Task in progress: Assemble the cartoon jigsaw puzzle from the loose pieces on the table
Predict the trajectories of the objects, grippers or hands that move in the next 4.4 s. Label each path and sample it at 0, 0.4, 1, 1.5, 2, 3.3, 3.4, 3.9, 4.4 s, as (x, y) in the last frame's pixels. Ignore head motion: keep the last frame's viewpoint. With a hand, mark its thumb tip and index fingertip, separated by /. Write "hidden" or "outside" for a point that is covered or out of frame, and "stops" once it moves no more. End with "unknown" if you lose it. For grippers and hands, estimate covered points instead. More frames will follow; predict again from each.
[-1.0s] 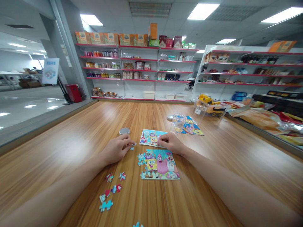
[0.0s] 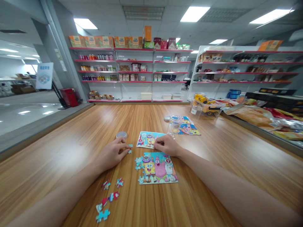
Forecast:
small turquoise puzzle piece: (130, 152) (130, 152) (130, 152) (130, 152) (131, 155) (132, 156) (131, 156) (132, 157) (132, 159)
left hand: (129, 149)/(131, 149) (128, 148)/(131, 146) (130, 151)/(132, 150) (131, 152)/(133, 150) (131, 153)/(133, 152) (133, 156)/(137, 156) (133, 157)/(137, 156) (132, 156)/(136, 156) (131, 156)/(135, 157)
right hand: (155, 146)/(157, 151) (154, 146)/(156, 151) (155, 146)/(156, 151) (155, 146)/(156, 151) (154, 147)/(156, 152) (154, 146)/(156, 151) (154, 145)/(156, 151) (156, 154)/(159, 158) (155, 158)/(161, 161)

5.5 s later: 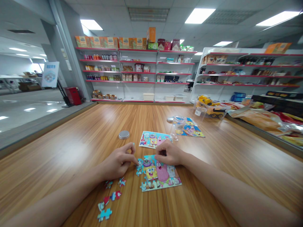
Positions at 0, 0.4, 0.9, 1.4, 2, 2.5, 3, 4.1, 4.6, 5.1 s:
turquoise patterned puzzle piece: (132, 144) (132, 144) (132, 144) (132, 144) (132, 144) (132, 144) (132, 144) (128, 174) (145, 198) (145, 198)
turquoise puzzle piece with red stripe: (109, 184) (109, 184) (109, 184) (109, 184) (109, 184) (109, 184) (109, 184) (109, 184) (110, 184) (121, 193)
red, cream and turquoise puzzle piece: (104, 204) (104, 204) (104, 204) (104, 204) (104, 204) (104, 204) (104, 204) (104, 204) (104, 205) (106, 210)
left hand: (129, 160)/(139, 166) (130, 158)/(137, 165) (130, 158)/(136, 164) (129, 158)/(136, 164) (132, 161)/(136, 164) (131, 158)/(136, 161) (129, 152)/(129, 153) (119, 192)/(128, 173) (108, 200)/(97, 198) (139, 203)/(130, 194)

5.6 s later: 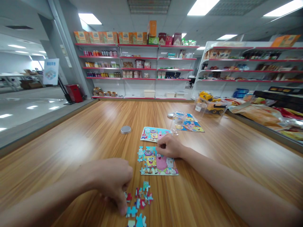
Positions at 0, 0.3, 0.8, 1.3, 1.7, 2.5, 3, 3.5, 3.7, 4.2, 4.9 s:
red, pink and turquoise puzzle piece: (149, 198) (149, 198) (149, 198) (149, 198) (149, 198) (149, 198) (155, 189) (157, 189) stops
red, white and blue puzzle piece: (141, 203) (141, 203) (141, 203) hidden hidden (157, 201) (169, 203) stops
red, cream and turquoise puzzle piece: (128, 197) (130, 197) (135, 196) (135, 196) (135, 196) (133, 198) (131, 199) (127, 197) (126, 197) (133, 203) (132, 203)
plain turquoise puzzle piece: (131, 211) (139, 210) (141, 204) (141, 204) (141, 204) (141, 208) (140, 211) stops
turquoise corner puzzle piece: (141, 221) (141, 221) (141, 221) (141, 224) (145, 221) (151, 217) (151, 217) (151, 218) (156, 211) (157, 209) (157, 209)
dark blue and cream puzzle piece: (132, 224) (132, 224) (131, 223) (133, 218) (137, 213) (131, 224) stops
left hand: (121, 217)/(109, 201) (142, 212)/(124, 199) outside/(109, 213) (128, 223)/(111, 209) (128, 226)/(111, 212) (136, 213)/(110, 209) (133, 208)/(109, 209) (124, 201)/(108, 204) (124, 192)/(109, 197) (133, 200)/(111, 200) (142, 194)/(115, 200)
right hand: (159, 149)/(163, 153) (159, 149)/(162, 153) (150, 163)/(161, 164) outside/(162, 208) outside/(158, 212) (162, 205)/(177, 197) (158, 202)/(172, 193) (151, 216)/(168, 201) (154, 214)/(169, 202) (159, 208)/(169, 193) (158, 187)/(167, 178)

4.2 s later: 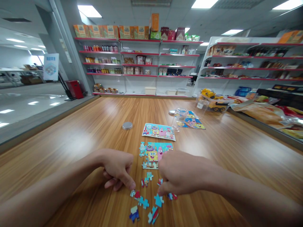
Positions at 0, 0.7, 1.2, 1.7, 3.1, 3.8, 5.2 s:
turquoise patterned puzzle piece: (149, 176) (149, 176) (150, 179) (153, 179) (145, 150) (140, 147) (141, 146)
left hand: (135, 191)/(115, 192) (144, 186)/(119, 191) (141, 184)/(118, 190) (142, 184)/(118, 190) (143, 153)/(139, 159) (138, 148)/(139, 151) (138, 148)/(139, 153)
right hand: (160, 200)/(171, 186) (160, 180)/(169, 172) (154, 185)/(156, 179) (157, 183)/(155, 175) (157, 151)/(160, 148) stops

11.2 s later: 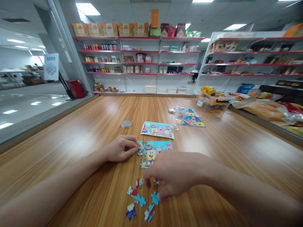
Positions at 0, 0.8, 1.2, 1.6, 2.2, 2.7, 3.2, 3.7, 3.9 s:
turquoise corner puzzle piece: (155, 198) (147, 144) (149, 142) (149, 144) (145, 145) stops
left hand: (137, 150)/(141, 152) (139, 153)/(144, 154) (139, 153)/(145, 154) (139, 153)/(144, 155) (139, 153)/(145, 154) (139, 153)/(145, 154) (140, 152)/(145, 154) (140, 159)/(142, 162) (143, 187)/(140, 182)
right hand: (161, 197)/(150, 187) (147, 144)/(145, 143) (151, 141)/(148, 141) (152, 140)/(149, 141) (158, 147)/(151, 146) (158, 147)/(149, 144) (159, 145)/(151, 142) (158, 147)/(150, 144) (159, 145)/(151, 143)

